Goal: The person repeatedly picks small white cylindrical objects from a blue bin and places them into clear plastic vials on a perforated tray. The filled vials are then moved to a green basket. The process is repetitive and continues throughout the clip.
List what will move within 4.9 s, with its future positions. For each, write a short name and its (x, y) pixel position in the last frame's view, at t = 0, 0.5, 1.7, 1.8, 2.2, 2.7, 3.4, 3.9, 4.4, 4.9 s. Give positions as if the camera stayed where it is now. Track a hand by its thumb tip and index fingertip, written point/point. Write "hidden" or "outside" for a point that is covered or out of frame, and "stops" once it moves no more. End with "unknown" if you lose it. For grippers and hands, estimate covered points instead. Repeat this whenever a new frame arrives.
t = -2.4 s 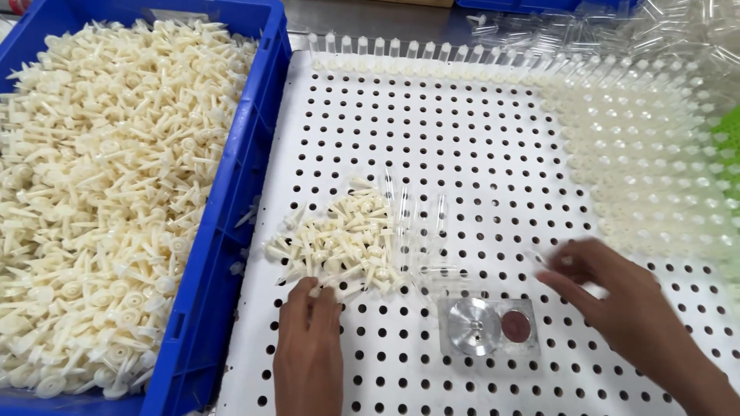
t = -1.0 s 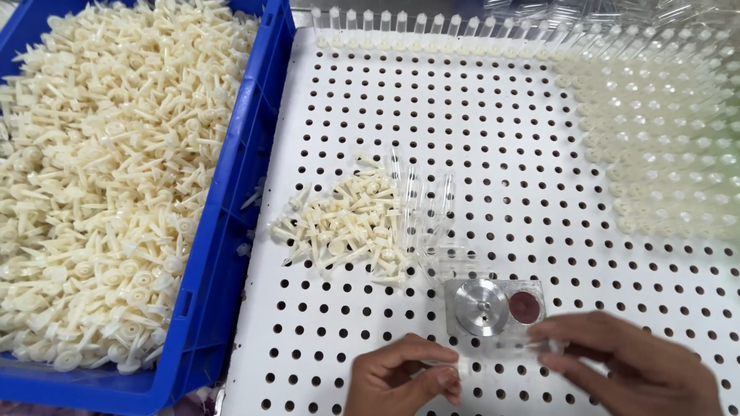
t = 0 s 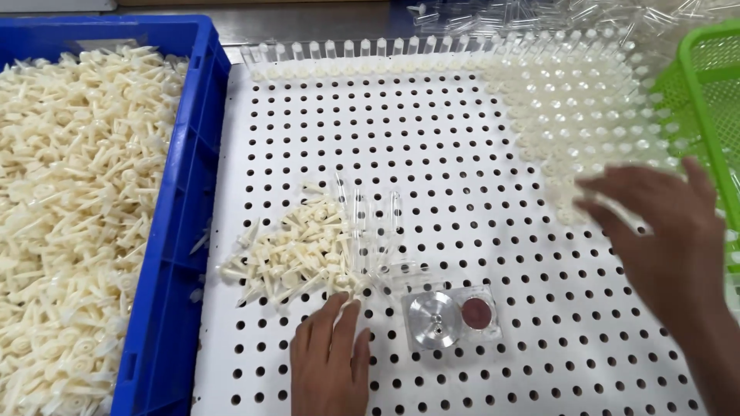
clear plastic vial: hidden hidden (497, 307) (495, 307) (494, 306) (474, 372) (486, 378) (479, 369) (557, 247) hidden
white pointed plastic cap: hidden hidden hidden hidden hidden (444, 383) (459, 389) (452, 375) (531, 253) hidden
left hand: (369, 336)/(362, 309) (359, 329)/(353, 298) (366, 385)/(365, 360) (366, 384)/(365, 359) (384, 373)/(383, 358) (431, 387)/(434, 377) (442, 397)/(440, 386) (439, 393)/(440, 385) (380, 346)/(356, 304) (309, 305)/(301, 276)
right hand: (584, 214)/(583, 192) (462, 239)/(460, 221) (511, 320)/(508, 294) (508, 319)/(504, 293) (510, 326)/(504, 300) (500, 370)/(500, 353) (508, 354)/(496, 358) (499, 356)/(496, 352) (572, 271)/(571, 253) (494, 226)/(492, 203)

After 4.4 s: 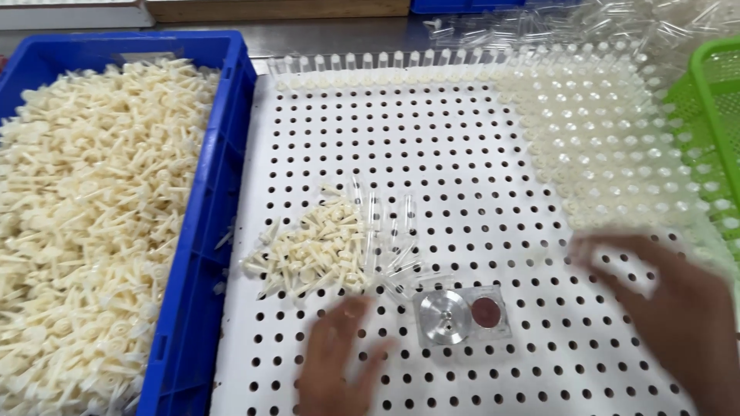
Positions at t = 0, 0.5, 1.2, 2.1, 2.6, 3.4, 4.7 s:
clear plastic vial: hidden hidden (570, 298) (505, 310) (484, 367) (483, 379) hidden
white pointed plastic cap: hidden hidden hidden hidden (407, 385) (455, 387) hidden
white pointed plastic cap: hidden hidden hidden (351, 331) (351, 331) (351, 331) (352, 349)
left hand: (388, 346)/(366, 303) (321, 304)/(314, 276) (357, 354)/(352, 332) (358, 380)/(364, 353) (392, 383)/(396, 374) (432, 399)/(428, 379) (346, 355)/(350, 335)
right hand: (576, 275)/(576, 257) (500, 230)/(498, 209) (571, 316)/(566, 288) (516, 324)/(509, 299) (512, 367)/(509, 342) (515, 363)/(514, 352) (558, 307)/(555, 284)

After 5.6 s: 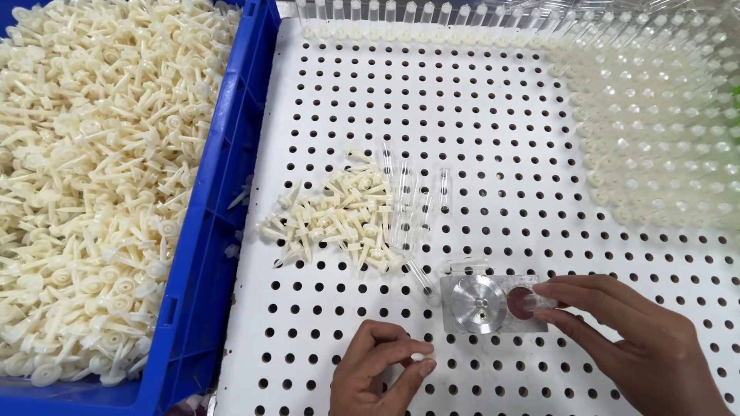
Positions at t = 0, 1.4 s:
clear plastic vial: (536, 302) (659, 217)
left hand: (429, 366)/(428, 349) (419, 354)/(412, 321)
right hand: (552, 321)/(547, 292) (672, 237)/(685, 229)

